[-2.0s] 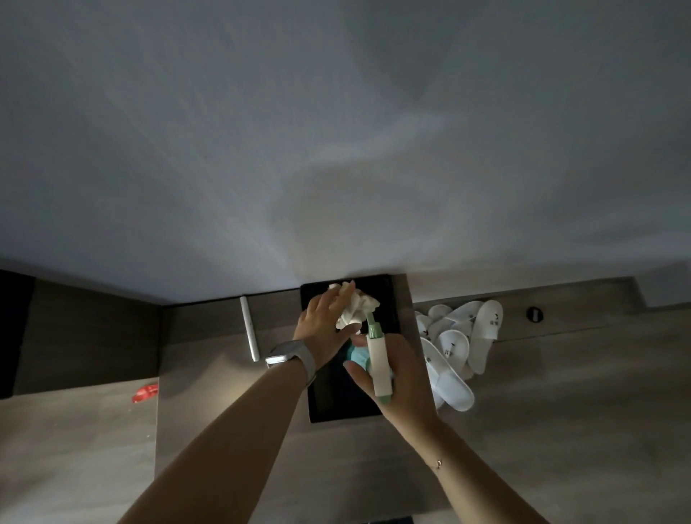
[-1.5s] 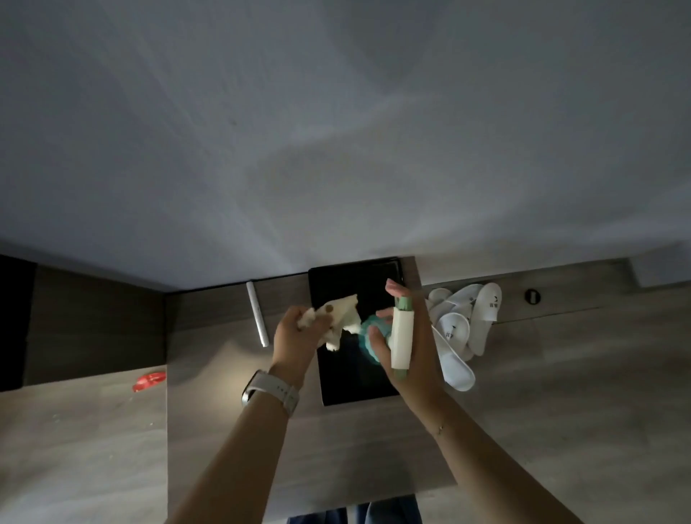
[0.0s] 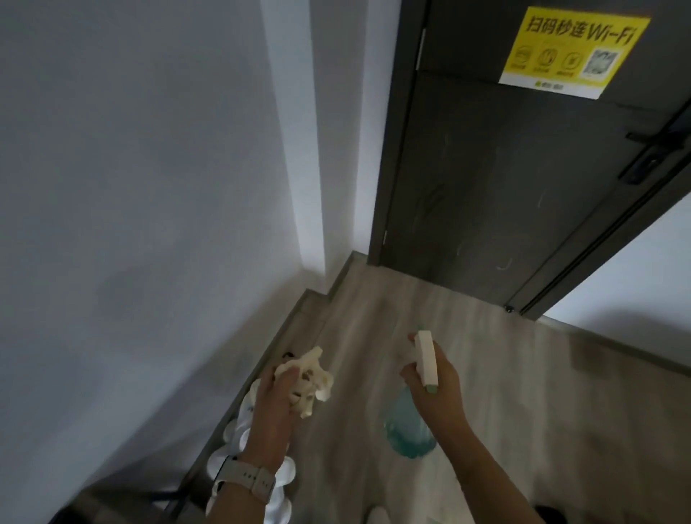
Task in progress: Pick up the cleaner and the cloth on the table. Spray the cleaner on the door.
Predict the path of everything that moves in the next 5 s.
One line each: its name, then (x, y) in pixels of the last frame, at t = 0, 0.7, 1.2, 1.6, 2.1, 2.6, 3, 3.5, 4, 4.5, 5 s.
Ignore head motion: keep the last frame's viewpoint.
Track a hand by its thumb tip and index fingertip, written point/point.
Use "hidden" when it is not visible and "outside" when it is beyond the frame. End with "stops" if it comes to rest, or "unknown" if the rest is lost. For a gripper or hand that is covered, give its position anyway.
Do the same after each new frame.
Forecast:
teal spray bottle with white trigger head: (415, 405) (458, 168) outside outside outside outside outside outside outside outside outside
crumpled cream cloth: (307, 381) (387, 149) (432, 45) outside outside outside outside outside outside outside outside
left hand: (300, 366)/(303, 365) (389, 149)/(390, 153) (440, 42)/(440, 37) outside outside outside outside outside outside outside outside
right hand: (405, 368)/(408, 343) (456, 151)/(461, 134) outside outside outside outside outside outside outside outside outside

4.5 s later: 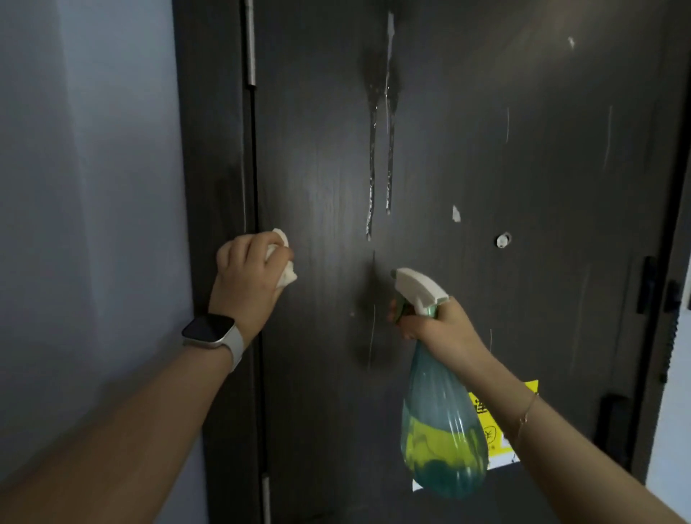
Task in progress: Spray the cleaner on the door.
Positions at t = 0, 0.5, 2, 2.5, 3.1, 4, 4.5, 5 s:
teal spray bottle with white trigger head: (439, 400) (430, 447) (592, 414) (586, 421) (605, 430) (599, 169) (595, 207) (671, 215)
crumpled cream cloth: (281, 261) (283, 261) (454, 262) (447, 267) (453, 254) (460, 175) (462, 175) (488, 172)
left hand: (282, 279)/(286, 253) (283, 277)/(285, 256) (451, 274)/(463, 234) (446, 272)/(454, 234) (443, 265)/(460, 222) (447, 189)/(458, 128) (449, 188)/(459, 126) (480, 178)/(493, 131)
right hand: (403, 327)/(394, 318) (396, 377)/(400, 376) (544, 354)/(533, 336) (536, 366)/(533, 357) (554, 369)/(543, 358) (577, 114)/(571, 109) (566, 151)/(554, 152) (644, 157)/(624, 154)

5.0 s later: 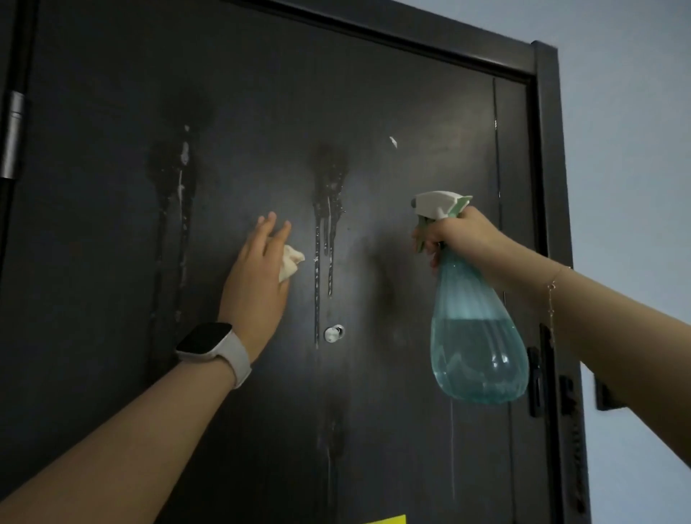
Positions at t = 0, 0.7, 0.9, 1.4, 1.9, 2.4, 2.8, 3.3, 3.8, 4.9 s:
teal spray bottle with white trigger head: (471, 311) (526, 250) (529, 251) (540, 289) (573, 404) (537, 496) outside outside outside outside
crumpled cream cloth: (289, 263) (418, 265) (417, 266) (415, 266) (425, 329) (413, 371) (412, 370) (413, 371) outside outside
left hand: (283, 269)/(286, 222) (406, 268)/(416, 230) (406, 267)/(416, 228) (401, 275)/(410, 236) (412, 342)/(425, 292) (398, 385)/(406, 334) (396, 383)/(406, 334) (399, 382)/(408, 335) outside outside
right hand: (431, 249)/(421, 245) (497, 202)/(493, 193) (501, 201)/(501, 193) (501, 232)/(497, 222) (523, 333)/(510, 321) (494, 421)/(493, 418) (492, 467)/(478, 447) outside/(490, 522) outside outside

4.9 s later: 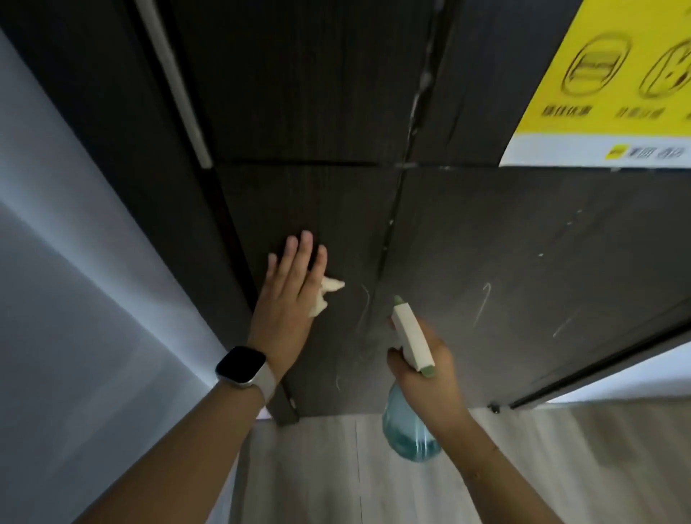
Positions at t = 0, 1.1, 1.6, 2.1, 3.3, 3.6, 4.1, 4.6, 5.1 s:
teal spray bottle with white trigger head: (410, 402) (387, 424) (380, 447) (372, 467) (365, 483) (405, 491) (506, 438) (523, 409) (511, 425)
crumpled cream cloth: (323, 294) (306, 308) (305, 312) (305, 362) (310, 365) (357, 389) (442, 329) (442, 321) (443, 323)
left hand: (313, 296)/(318, 243) (310, 304)/(300, 268) (303, 307)/(299, 281) (301, 356)/(299, 339) (305, 361)/(303, 339) (350, 385)/(357, 365) (436, 314)/(469, 291) (429, 308)/(458, 282) (433, 308)/(461, 285)
right hand: (385, 352)/(390, 321) (376, 376)/(368, 368) (370, 391)/(372, 414) (358, 427)/(352, 416) (352, 445)/(350, 441) (397, 448)/(394, 441) (505, 393)/(501, 385) (519, 357)/(517, 358) (501, 372)/(500, 372)

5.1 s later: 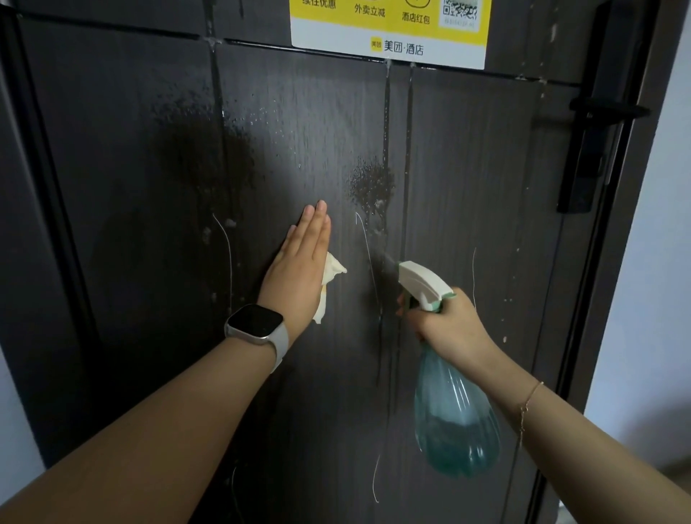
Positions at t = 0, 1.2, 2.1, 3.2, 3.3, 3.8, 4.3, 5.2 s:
teal spray bottle with white trigger head: (449, 387) outside (474, 473) (549, 395) (551, 408) outside outside outside
crumpled cream cloth: (328, 278) (325, 379) (340, 329) (342, 278) (342, 279) (338, 362) (341, 360) (244, 521)
left hand: (314, 267)/(323, 208) (309, 380)/(314, 324) (318, 337)/(331, 271) (321, 269)/(327, 213) (320, 270)/(330, 215) (322, 372)/(327, 307) (327, 362)/(329, 306) (233, 507)/(238, 491)
right hand: (408, 314)/(405, 312) outside/(397, 523) (453, 408)/(442, 387) (504, 334)/(497, 319) (502, 343)/(499, 335) (496, 472)/(483, 455) (495, 501)/(497, 498) outside

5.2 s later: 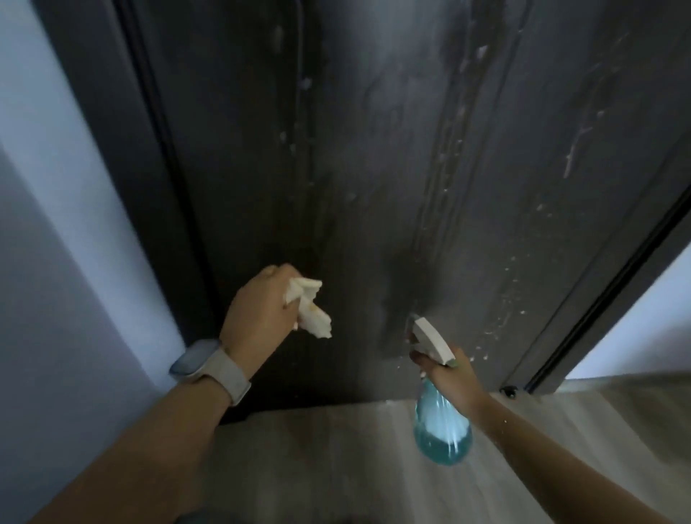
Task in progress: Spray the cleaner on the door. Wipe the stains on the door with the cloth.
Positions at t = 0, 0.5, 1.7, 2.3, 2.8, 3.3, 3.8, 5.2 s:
teal spray bottle with white trigger head: (439, 405) (253, 439) (154, 444) (154, 444) hidden hidden hidden hidden
crumpled cream cloth: (307, 306) (114, 491) (184, 411) (266, 156) hidden hidden hidden hidden
left hand: (298, 294)/(302, 284) (119, 454)/(127, 462) (176, 394)/(183, 390) (82, 139)/(98, 126) unknown
right hand: (414, 358)/(411, 347) (245, 418)/(256, 414) (190, 407)/(190, 391) (293, 127)/(280, 140) unknown

